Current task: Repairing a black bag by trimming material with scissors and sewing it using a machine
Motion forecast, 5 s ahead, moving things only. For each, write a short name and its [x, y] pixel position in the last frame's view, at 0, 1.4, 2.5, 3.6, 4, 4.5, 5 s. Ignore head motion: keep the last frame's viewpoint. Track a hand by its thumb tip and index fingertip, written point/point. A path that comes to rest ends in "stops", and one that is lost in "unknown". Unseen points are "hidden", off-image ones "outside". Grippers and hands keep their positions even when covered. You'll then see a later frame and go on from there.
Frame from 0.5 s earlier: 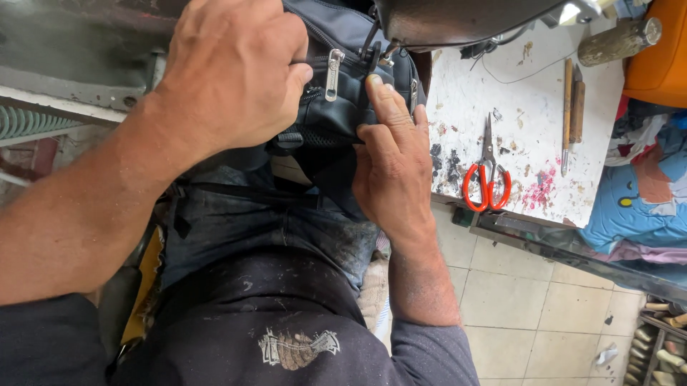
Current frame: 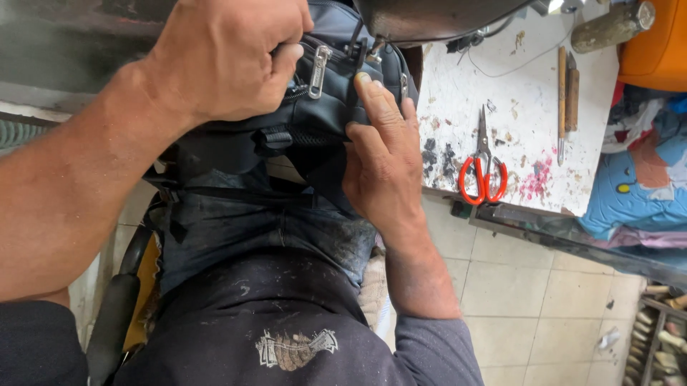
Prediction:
black zippered bag: [324, 91] [328, 107] [330, 100] [326, 98] [326, 96] [326, 93] [305, 92]
left hand: [290, 35]/[285, 43] [296, 60]/[306, 75] [283, 58]/[317, 72] [286, 53]/[327, 67] [296, 36]/[325, 54] [286, 39]/[325, 29] [290, 50]/[316, 18]
right hand: [355, 135]/[352, 136] [357, 149]/[355, 141] [357, 138]/[352, 133] [353, 138]/[349, 134] [349, 135]/[351, 130] [304, 137]/[350, 112] [334, 74]/[340, 88]

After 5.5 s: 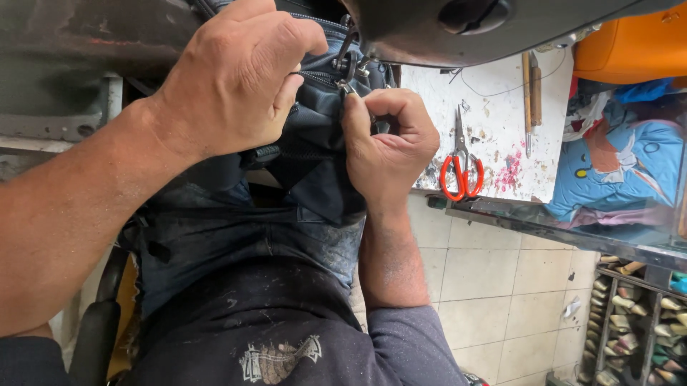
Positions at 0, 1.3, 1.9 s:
black zippered bag: [309, 108] [317, 109] [323, 109]
left hand: [280, 64]/[311, 49] [275, 61]/[315, 80] [277, 62]/[318, 85]
right hand: [356, 92]/[363, 110] [321, 142]/[361, 101] [350, 123]/[351, 112]

